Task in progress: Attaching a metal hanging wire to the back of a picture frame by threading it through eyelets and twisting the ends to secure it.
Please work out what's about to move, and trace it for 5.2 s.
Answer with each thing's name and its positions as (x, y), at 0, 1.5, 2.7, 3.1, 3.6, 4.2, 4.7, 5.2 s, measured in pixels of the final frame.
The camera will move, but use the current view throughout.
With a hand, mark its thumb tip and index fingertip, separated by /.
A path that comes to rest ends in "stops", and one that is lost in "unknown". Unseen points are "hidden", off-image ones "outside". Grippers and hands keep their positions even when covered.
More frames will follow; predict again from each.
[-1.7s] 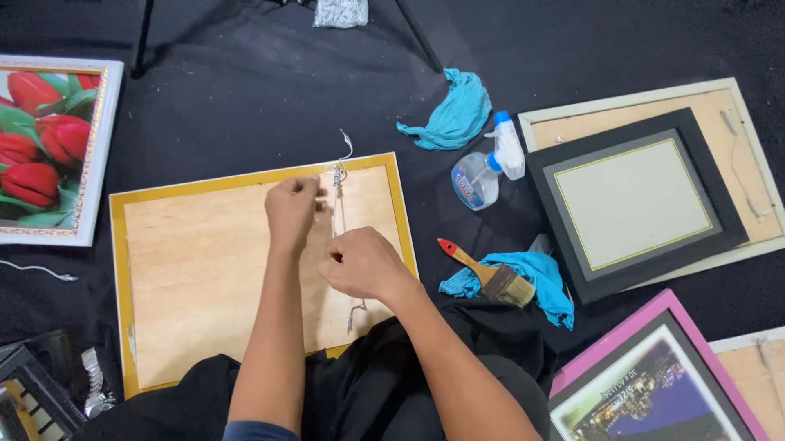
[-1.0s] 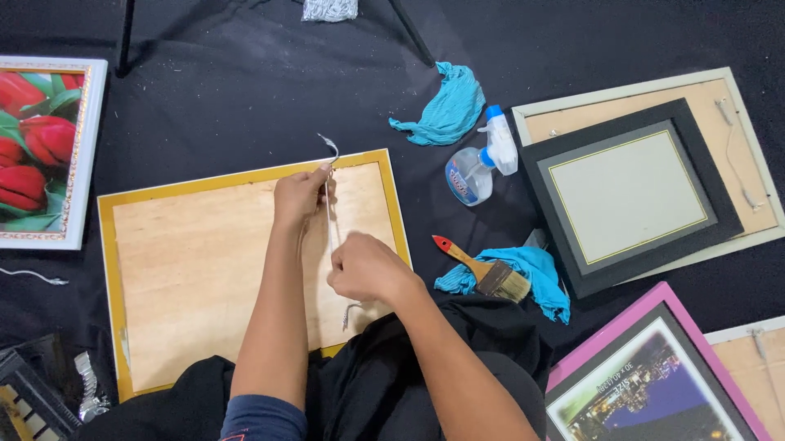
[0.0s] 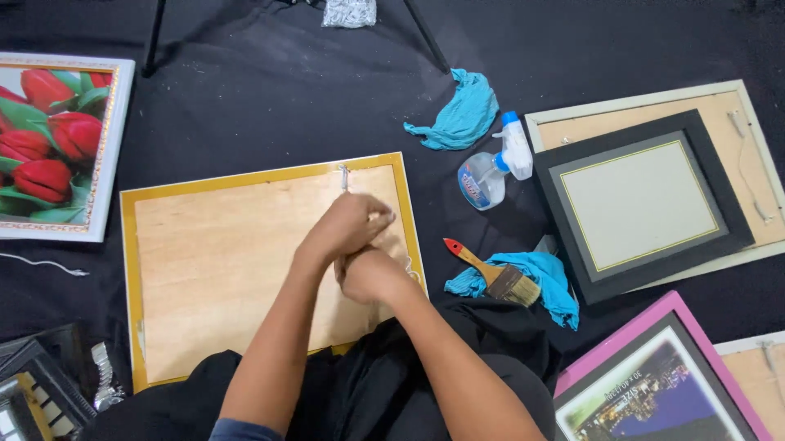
white hanging cord: (347, 239) (346, 225) (340, 226) (332, 226) (340, 227) (341, 225) stops
left hand: (380, 210)/(383, 210) (312, 185)/(308, 168) (346, 184)/(336, 175) (348, 158)/(338, 176) (356, 153)/(340, 179) (346, 170)/(344, 169) (342, 164)/(340, 164) (347, 164)/(341, 164)
right hand: (349, 274)/(355, 276) (341, 251)/(357, 266) (343, 258)/(360, 273) (333, 265)/(359, 281) (331, 259)/(355, 285) stops

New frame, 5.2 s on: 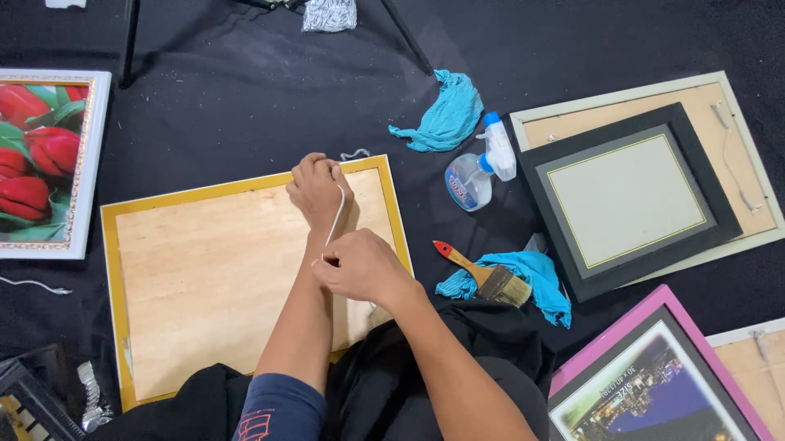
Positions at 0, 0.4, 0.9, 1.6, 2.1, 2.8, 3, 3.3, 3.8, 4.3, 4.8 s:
white hanging cord: (334, 224) (336, 221) (341, 210) (343, 214) (349, 200) (354, 195) (349, 197) (338, 217) stops
left hand: (338, 167)/(332, 167) (339, 165)/(336, 170) (351, 185)/(341, 182) (335, 177)/(329, 182) (341, 182)/(333, 181) (333, 182)/(327, 181) (327, 182)/(325, 177) (322, 177)/(328, 180) (304, 173)/(306, 171) (340, 175)/(327, 179) (328, 187)/(322, 191)
right hand: (323, 260)/(347, 285) (324, 259)/(350, 280) (337, 233)/(353, 251) (357, 238)/(358, 243) (353, 217)/(358, 232) (366, 204)/(362, 213) (364, 207)/(363, 217) (346, 256)/(343, 259) (336, 258)/(341, 270) (342, 255)/(350, 268) (349, 250)/(353, 264)

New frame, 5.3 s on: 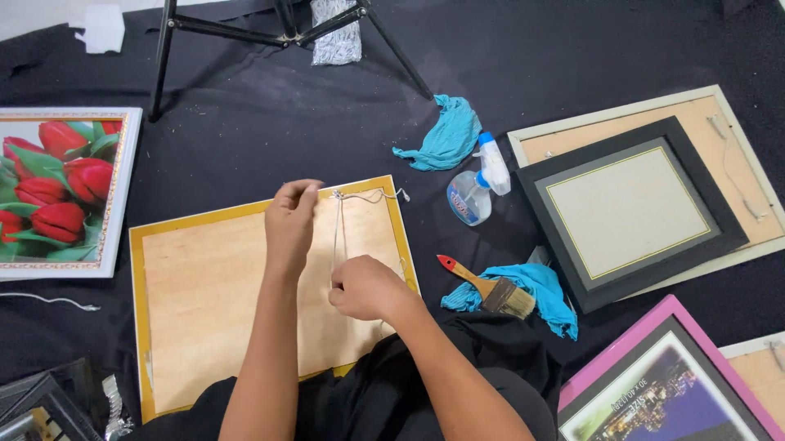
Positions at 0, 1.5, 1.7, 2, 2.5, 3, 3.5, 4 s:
white hanging cord: (340, 239) (153, 229) (136, 252) (378, 440) (148, 363) (341, 270) (545, 222) (514, 226)
yellow picture frame with wooden backing: (273, 300) (273, 300) (273, 300) (273, 300) (273, 300) (273, 300) (273, 300) (272, 281)
left hand: (318, 194)/(326, 193) outside outside outside outside (263, 356)/(251, 329) (316, 363)/(307, 340) (314, 344)/(305, 330)
right hand: (341, 290)/(348, 302) (391, 244)/(396, 247) (383, 250)/(375, 229) (294, 384)/(278, 372) (321, 328)/(306, 357) (350, 313)/(348, 327) (615, 249)/(616, 229) (366, 342)/(370, 327)

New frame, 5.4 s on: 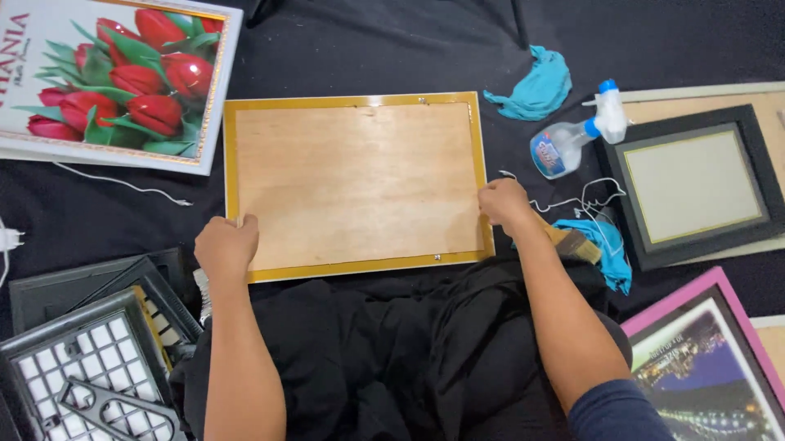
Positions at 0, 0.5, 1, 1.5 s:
left hand: (247, 221)/(233, 231) (241, 228)/(230, 239) (230, 216)/(232, 234) (232, 211)/(229, 237)
right hand: (478, 194)/(482, 192) (475, 193)/(479, 190) (480, 200)/(489, 197) (489, 202)/(484, 208)

